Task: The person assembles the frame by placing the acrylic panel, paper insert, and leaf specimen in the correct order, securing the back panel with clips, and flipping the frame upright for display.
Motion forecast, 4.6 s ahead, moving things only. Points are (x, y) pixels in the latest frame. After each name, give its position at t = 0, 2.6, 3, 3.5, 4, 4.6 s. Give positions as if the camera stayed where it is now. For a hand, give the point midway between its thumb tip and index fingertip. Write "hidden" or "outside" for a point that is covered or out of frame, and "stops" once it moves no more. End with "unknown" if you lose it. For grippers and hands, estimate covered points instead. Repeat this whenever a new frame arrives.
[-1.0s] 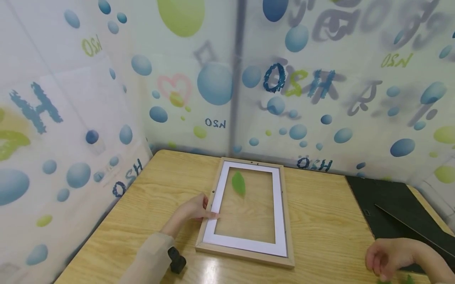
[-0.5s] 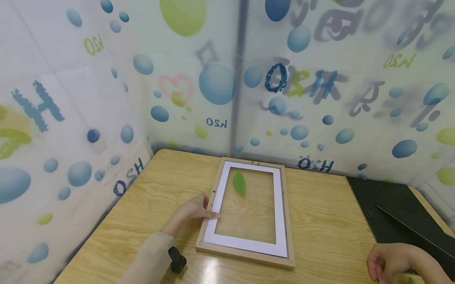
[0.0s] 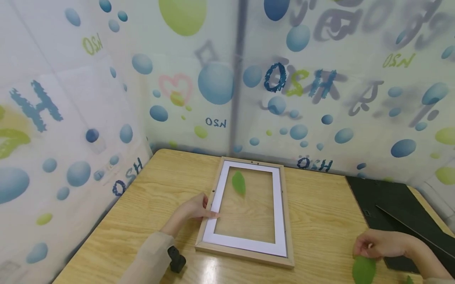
larger green leaf: (408, 280) (346, 243) (344, 241) (348, 240) stops

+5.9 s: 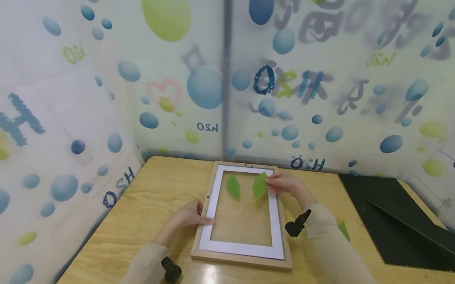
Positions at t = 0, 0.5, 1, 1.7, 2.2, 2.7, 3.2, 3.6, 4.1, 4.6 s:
larger green leaf: (344, 231) (344, 231) (344, 231) (344, 231) (344, 231) (344, 231) (345, 245) (346, 249) (334, 233) (302, 213)
right hand: (261, 181) (257, 181) (257, 182) (275, 182) (309, 194) (335, 219) (337, 230) (337, 229) (320, 211) (293, 196)

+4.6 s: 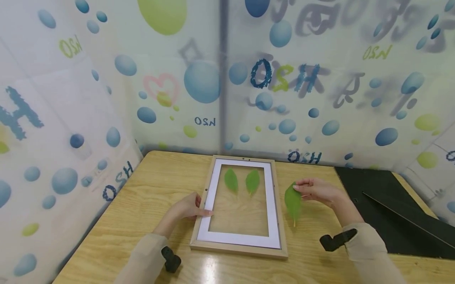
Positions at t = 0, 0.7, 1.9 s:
larger green leaf: (293, 202) (248, 204) (242, 209)
right hand: (289, 189) (245, 190) (243, 192)

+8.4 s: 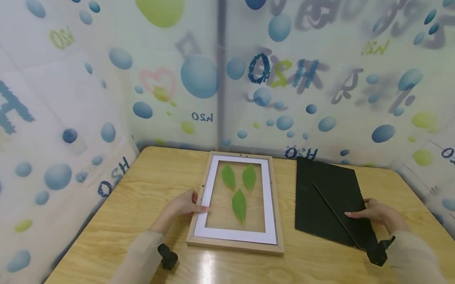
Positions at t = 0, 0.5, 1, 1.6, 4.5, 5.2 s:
black back panel with stand: hidden (326, 204) (315, 204) (314, 203) (262, 188) (243, 191)
left hand: (199, 206) (198, 205) (199, 206) (199, 205) (197, 202) (196, 196)

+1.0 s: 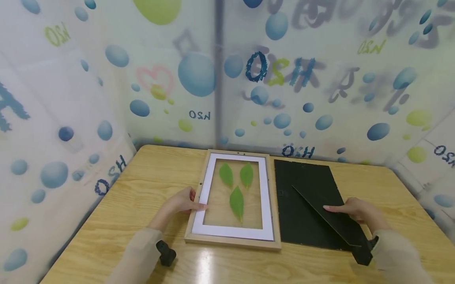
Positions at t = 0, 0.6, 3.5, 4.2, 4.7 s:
black back panel with stand: (311, 201) (310, 200) (259, 186) (241, 189) (237, 189)
left hand: (197, 204) (197, 203) (195, 201) (194, 195) (193, 194)
right hand: (333, 205) (331, 205) (287, 189) (270, 190) (265, 190)

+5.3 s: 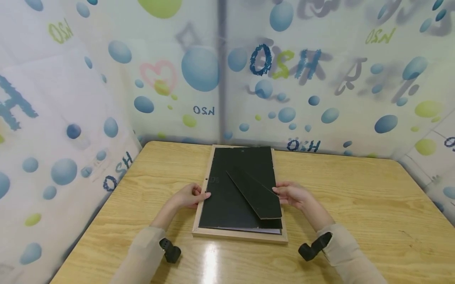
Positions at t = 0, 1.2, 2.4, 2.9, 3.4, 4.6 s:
left hand: (202, 194) (202, 195) (202, 194) (204, 201) (205, 201) (231, 216)
right hand: (269, 189) (275, 181) unknown

